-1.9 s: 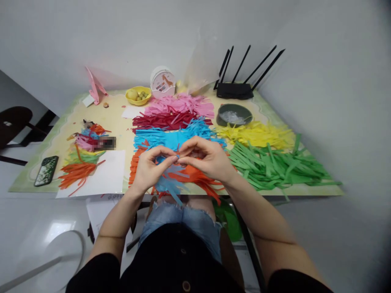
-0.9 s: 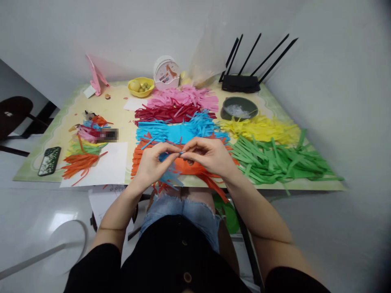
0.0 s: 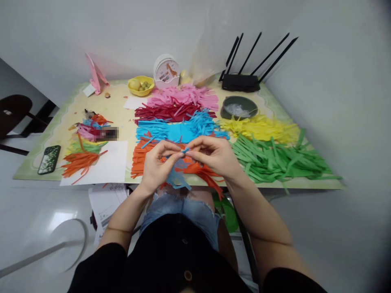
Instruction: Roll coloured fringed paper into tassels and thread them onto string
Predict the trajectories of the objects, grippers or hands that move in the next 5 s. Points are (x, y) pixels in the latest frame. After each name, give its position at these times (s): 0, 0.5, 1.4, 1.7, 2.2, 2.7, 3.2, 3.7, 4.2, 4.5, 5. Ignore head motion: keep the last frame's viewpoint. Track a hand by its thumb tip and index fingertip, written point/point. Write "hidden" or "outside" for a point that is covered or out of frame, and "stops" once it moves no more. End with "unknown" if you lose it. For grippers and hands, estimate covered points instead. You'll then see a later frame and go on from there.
blue fringed paper tassel: (176, 174) (176, 171) (146, 177) (20, 182) (71, 172) stops
dark red fringed paper sheet: (167, 112) (167, 112) (167, 112) (167, 112) (167, 112) (167, 112) (169, 111) (169, 100) (124, 65) (149, 65) (195, 122)
left hand: (185, 153)/(178, 153) (186, 156)/(180, 154) (150, 162)/(149, 166) (67, 167)/(67, 165) (120, 136)/(121, 135) (179, 117)/(178, 119) (176, 112)/(175, 114) (153, 87)/(155, 88) (106, 41)/(107, 44) (147, 58)/(151, 55) (182, 109)/(181, 111)
right hand: (184, 156)/(185, 152) (184, 153)/(185, 152) (166, 155)/(165, 152) (186, 154)/(183, 153) (190, 136)/(188, 137) (199, 155)/(195, 156) (178, 124)/(177, 126) (172, 122)/(175, 120) (175, 111)/(178, 110) (195, 87)/(191, 89) (204, 112)/(199, 112)

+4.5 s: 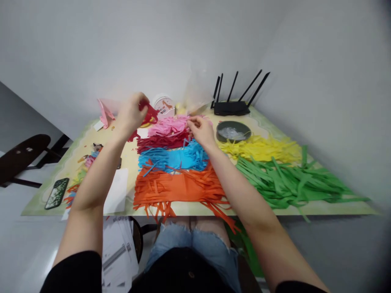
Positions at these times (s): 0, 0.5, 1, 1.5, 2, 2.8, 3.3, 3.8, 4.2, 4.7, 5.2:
dark red fringed paper sheet: (147, 113) (185, 162) (187, 171) (191, 181) (195, 198) (194, 188) (196, 185) (196, 187) (196, 196) (192, 193) (194, 189)
left hand: (145, 108)/(148, 105) (174, 147)/(174, 148) (176, 157)/(173, 160) (166, 165)/(178, 155) (176, 183)/(183, 172) (183, 175)/(172, 172) (185, 174)/(175, 174) (181, 172)/(176, 170) (169, 179)/(179, 180) (184, 186)/(186, 167) (182, 178)/(187, 172)
right hand: (187, 123)/(185, 123) (194, 149)/(190, 148) (202, 171)/(197, 142) (216, 166)/(204, 160) (216, 175)/(210, 174) (205, 177)/(218, 177) (205, 177)/(217, 174) (211, 175)/(213, 170) (224, 181)/(213, 188) (209, 186)/(204, 190) (207, 179)/(212, 179)

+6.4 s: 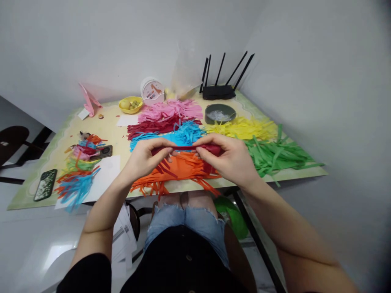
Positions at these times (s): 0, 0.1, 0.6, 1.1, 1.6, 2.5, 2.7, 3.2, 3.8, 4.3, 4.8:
dark red fringed paper sheet: (184, 148) (185, 148) (186, 149) (188, 154) (179, 148) (151, 130) (160, 141) (164, 143) (161, 150) (164, 149) (167, 166)
small clear plastic fastener: hidden hidden hidden hidden hidden hidden hidden (212, 98) (223, 102) (180, 122) (173, 143)
left hand: (174, 150)/(177, 151) (173, 151)/(180, 146) (172, 153)/(177, 155) (185, 156)/(182, 163) (173, 152)/(181, 151) (140, 112)/(140, 114) (152, 125)/(152, 128) (161, 126)/(163, 130) (162, 126)/(163, 132) (170, 129)/(168, 131) (171, 142)/(171, 145)
right hand: (197, 149)/(192, 148) (196, 150)/(193, 147) (200, 150)/(195, 152) (201, 159)/(190, 166) (178, 152)/(181, 159) (211, 96)/(210, 100) (208, 104)/(210, 103) (211, 100)/(211, 98) (221, 95)/(222, 97) (182, 119)/(183, 119) (173, 142)/(174, 141)

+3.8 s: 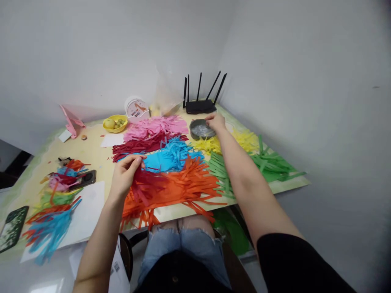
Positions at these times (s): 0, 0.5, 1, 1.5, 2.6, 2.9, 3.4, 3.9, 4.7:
dark red fringed paper sheet: (144, 184) (146, 186) (147, 212) (143, 224) (148, 220) (147, 220) (144, 228) (144, 225) (18, 270)
small clear plastic fastener: (205, 120) (162, 151) (153, 183) (152, 191) (153, 190) (152, 189) (152, 191) (148, 190) hidden
left hand: (143, 158)/(145, 162) (150, 163)/(149, 163) (151, 180)/(152, 183) (151, 189)/(153, 192) (154, 192)/(148, 190) (152, 191)/(148, 191) (154, 195)/(150, 190) (147, 196)/(148, 196) (58, 233)/(60, 229)
right hand: (203, 115)/(204, 116) (164, 150)/(165, 147) (152, 184)/(155, 178) (150, 192)/(153, 187) (151, 190)/(155, 188) (150, 192)/(152, 190) (153, 191)/(152, 192) (150, 185)/(152, 189) (167, 198)/(167, 194)

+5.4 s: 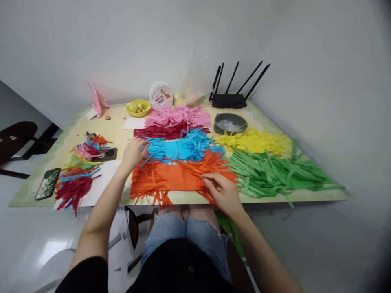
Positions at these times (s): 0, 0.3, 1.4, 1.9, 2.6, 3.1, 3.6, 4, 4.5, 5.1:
pink fringed paper sheet: (178, 116) (178, 116) (178, 113) (178, 106) (176, 99) (197, 40) (199, 130) (190, 142) (199, 145) (205, 150)
left hand: (146, 144)/(147, 144) (171, 115)/(169, 115) (170, 112)/(167, 112) (166, 93)/(167, 94) (168, 77)/(169, 77) (182, 17)/(182, 19) (186, 138)/(192, 136) (178, 145)/(179, 145) (175, 140)/(175, 141) (175, 154)/(183, 147)
right hand: (207, 180)/(203, 179) (236, 191)/(230, 190) (247, 181)/(241, 182) (240, 178)/(233, 180) (244, 185)/(235, 184) (248, 183)/(238, 183) (205, 141)/(201, 130) (205, 143)/(201, 137) (213, 136)/(213, 133) (240, 144)/(221, 146)

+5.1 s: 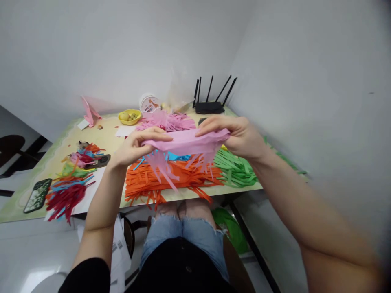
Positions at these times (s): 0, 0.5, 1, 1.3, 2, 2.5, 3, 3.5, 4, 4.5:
pink fringed paper sheet: (185, 143) (192, 150) (186, 149) (189, 148) (190, 148) (192, 149) (190, 150) (189, 147) (186, 151) (189, 152)
left hand: (160, 147)/(168, 142) (179, 150)/(171, 152) (178, 145)/(168, 150) (182, 148)/(170, 151) (171, 147)/(177, 146) (175, 158)/(181, 156) (181, 153)/(176, 156) (171, 149)/(178, 146) (175, 150)/(170, 148) (179, 154)/(180, 153)
right hand: (209, 135)/(196, 139) (212, 154)/(192, 137) (194, 147)/(206, 149) (196, 145)/(210, 150) (209, 146)/(202, 146) (212, 149)/(205, 155) (204, 151)/(200, 146) (205, 148)/(199, 144) (208, 156)/(197, 159) (203, 154)/(202, 154)

